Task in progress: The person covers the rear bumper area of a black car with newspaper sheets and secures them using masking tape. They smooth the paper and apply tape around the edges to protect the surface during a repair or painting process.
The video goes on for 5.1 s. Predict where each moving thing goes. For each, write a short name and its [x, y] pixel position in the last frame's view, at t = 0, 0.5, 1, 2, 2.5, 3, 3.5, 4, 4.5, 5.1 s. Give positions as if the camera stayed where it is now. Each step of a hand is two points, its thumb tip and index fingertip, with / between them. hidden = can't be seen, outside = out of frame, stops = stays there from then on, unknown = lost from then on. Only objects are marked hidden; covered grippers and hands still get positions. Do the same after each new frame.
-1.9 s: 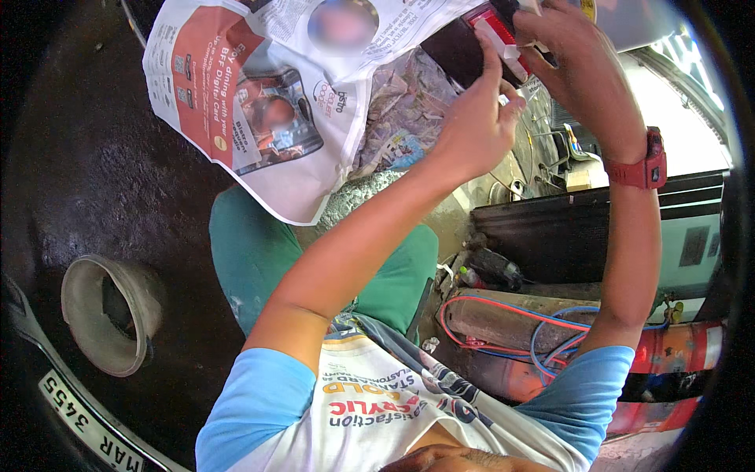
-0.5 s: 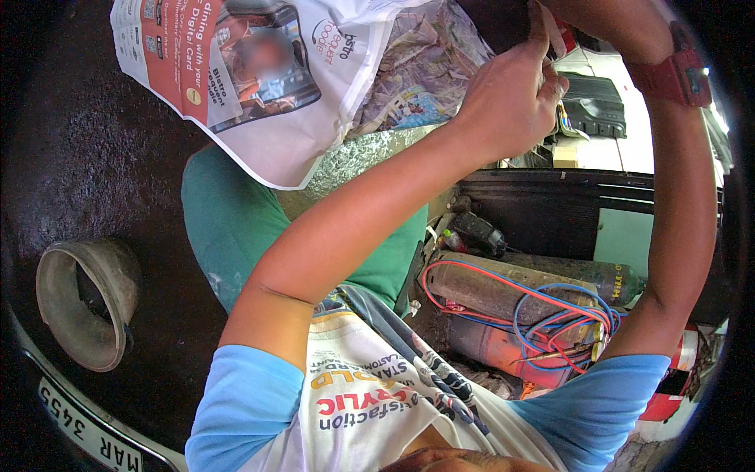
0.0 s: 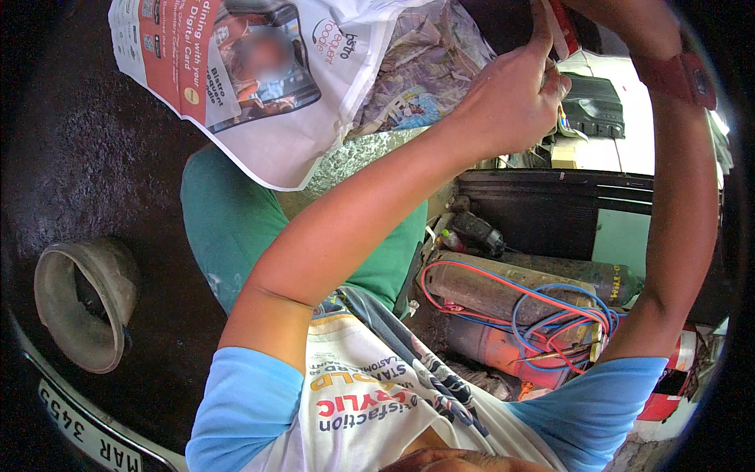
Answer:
masking tape strip: [557, 29] [551, 22] [550, 25] [554, 29] [550, 22] [550, 24] [544, 17] [545, 20] [547, 25] [543, 28]
left hand: [562, 88]/[546, 24] [555, 74]/[543, 13] [545, 56]/outside [555, 83]/[529, 6] [543, 62]/outside [538, 43]/outside [521, 32]/outside [519, 33]/outside [523, 3]/outside outside

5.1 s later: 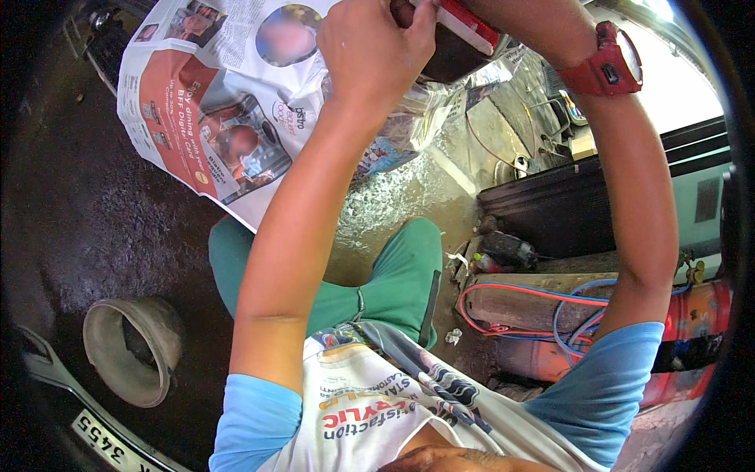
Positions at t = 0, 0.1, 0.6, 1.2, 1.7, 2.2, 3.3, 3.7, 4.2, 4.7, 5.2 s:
masking tape roll: hidden hidden hidden [526, 30] [511, 18] [532, 175] [450, 194] [455, 157] [445, 167] [526, 95] [529, 59]
masking tape strip: [462, 31] [464, 29] [455, 24] [424, 11] [419, 6] [449, 26] [449, 26] [449, 26] [449, 26] [449, 26] hidden
masking tape strip: hidden hidden hidden hidden hidden hidden hidden hidden [433, 134] [452, 39] [430, 6]
left hand: outside outside outside outside outside outside [399, 25]/outside [433, 151]/[431, 126] [440, 103]/[423, 100] [438, 13]/[419, 13] outside
right hand: outside outside outside outside [442, 1]/outside [466, 143]/[480, 128] [435, 206]/[446, 191] [444, 191]/[468, 123] [435, 166]/[432, 151] [454, 75]/[463, 60] [463, 28]/[470, 38]

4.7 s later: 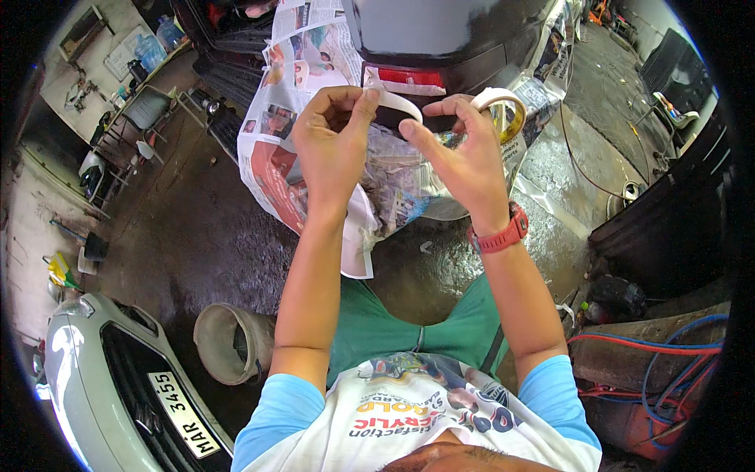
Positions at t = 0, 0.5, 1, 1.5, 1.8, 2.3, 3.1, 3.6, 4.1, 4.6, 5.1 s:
masking tape roll: [498, 116] [497, 77] [497, 75] [496, 74] [496, 74] [495, 71] [503, 75] [504, 71] [500, 66] [520, 82] [505, 64]
masking tape strip: [399, 103] [392, 79] [394, 79] [394, 79] [398, 80] [403, 81] [411, 81] stops
left hand: [372, 93]/[366, 98] [363, 67]/[356, 79] [366, 69]/[359, 80] [340, 65]/[340, 70] [368, 87]/[372, 71] [380, 94]/[387, 70] [393, 117]/[390, 73] [399, 119]/[400, 74] [408, 119]/[406, 73] [414, 111]/[419, 72] [413, 111]/[418, 73]
right hand: [403, 132]/[430, 111] [419, 84]/[434, 88] [422, 83]/[435, 85] [425, 80]/[437, 86] [424, 81]/[436, 86] [424, 77]/[438, 86] [437, 82]/[446, 90] [437, 84]/[445, 87] [441, 77]/[449, 83] [455, 92]/[452, 75] [446, 87]/[439, 79]

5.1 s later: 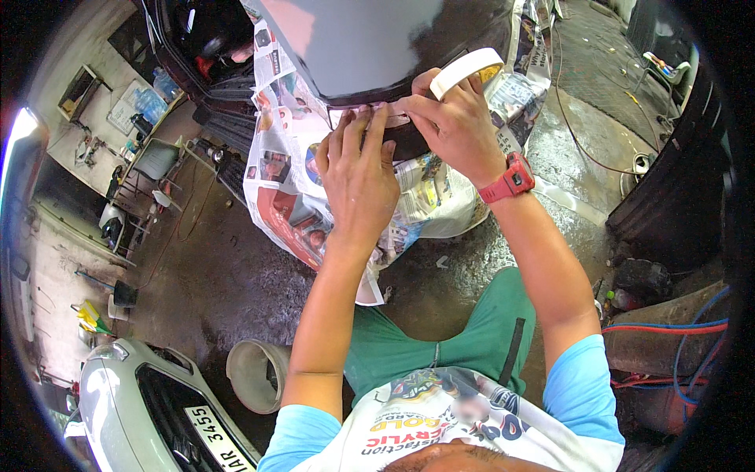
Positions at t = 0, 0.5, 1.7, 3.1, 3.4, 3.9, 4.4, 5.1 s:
masking tape roll: [467, 73] [459, 85] [465, 82] [486, 101] [473, 114] [456, 130] [409, 186] [431, 110]
left hand: [386, 143]/[382, 105] [384, 141]/[375, 106] [394, 145]/[382, 107] [389, 133]/[387, 105] [383, 131]/[385, 103] [370, 144]/[364, 110] [391, 186]/[385, 191] [336, 117]/[316, 132]
right hand: [413, 112]/[404, 106] [404, 114]/[396, 109] [407, 110]/[403, 106] [420, 112]/[411, 101] [409, 132]/[400, 107] [408, 141]/[394, 108] [408, 210]/[395, 170] [410, 112]/[427, 108]

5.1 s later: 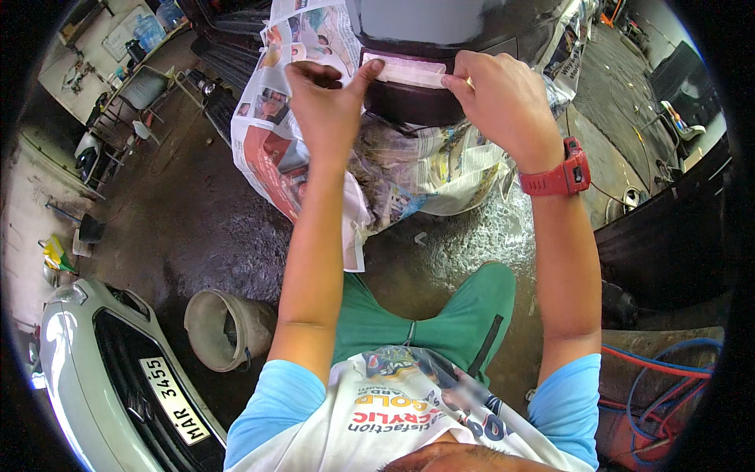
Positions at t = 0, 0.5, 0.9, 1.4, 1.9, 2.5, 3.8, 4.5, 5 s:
masking tape roll: [471, 84] [468, 84] [491, 80] [512, 109] [493, 53] [463, 129] [488, 69] [490, 68] [519, 70]
left hand: [363, 64]/[334, 75] [408, 101]/[396, 60] [431, 113]/[437, 69] [423, 83]/[417, 74] [422, 84]/[408, 84] [431, 123]/[418, 105] [411, 62]/[398, 65] [398, 79]/[399, 59] [424, 82]/[428, 65]
right hand: [449, 79]/[466, 81] [453, 81]/[465, 85] [450, 80]/[457, 81] [454, 104]/[466, 90] [439, 80]/[448, 76] [456, 156]/[466, 95] [447, 62]/[456, 69] [449, 64]/[456, 71] [464, 65]/[471, 67]

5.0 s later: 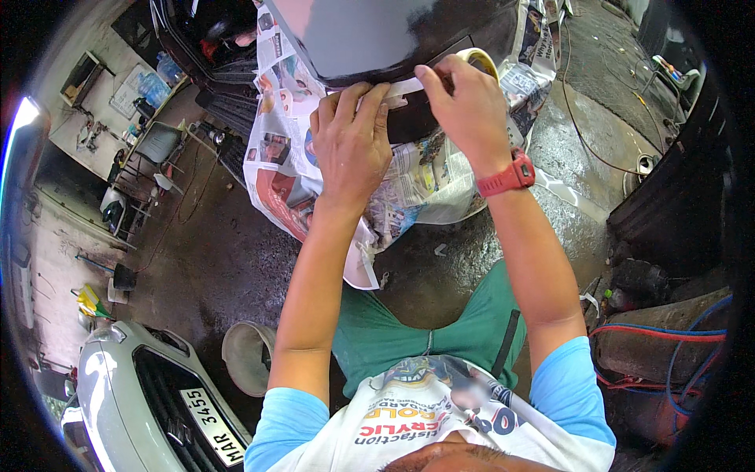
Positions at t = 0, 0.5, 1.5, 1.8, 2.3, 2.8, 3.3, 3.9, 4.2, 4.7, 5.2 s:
masking tape roll: [474, 67] [466, 53] [446, 80] [464, 95] [454, 93] [448, 100] [465, 125] [459, 138] [457, 136] [464, 138] [458, 146]
masking tape strip: [399, 88] [400, 89] [388, 97] [392, 101] [390, 102] [388, 96] [389, 96] [388, 95] [395, 98] [387, 96] [382, 95]
left hand: [385, 105]/[386, 88] [387, 102]/[390, 86] [377, 100]/[387, 84] [376, 102]/[389, 88] [375, 103]/[394, 89] [390, 99]/[382, 91] [400, 103]/[380, 92] [393, 106]/[382, 84] [392, 107]/[395, 92] [386, 102]/[376, 91] [390, 109]/[368, 88]
right hand: [420, 78]/[429, 77] [422, 92]/[413, 81] [407, 110]/[408, 112] [407, 123]/[415, 104] [398, 116]/[405, 106] [409, 125]/[403, 103] [430, 145]/[425, 117] [425, 155]/[421, 132] [422, 154]/[418, 134] [433, 161]/[426, 142] [439, 171]/[428, 156]

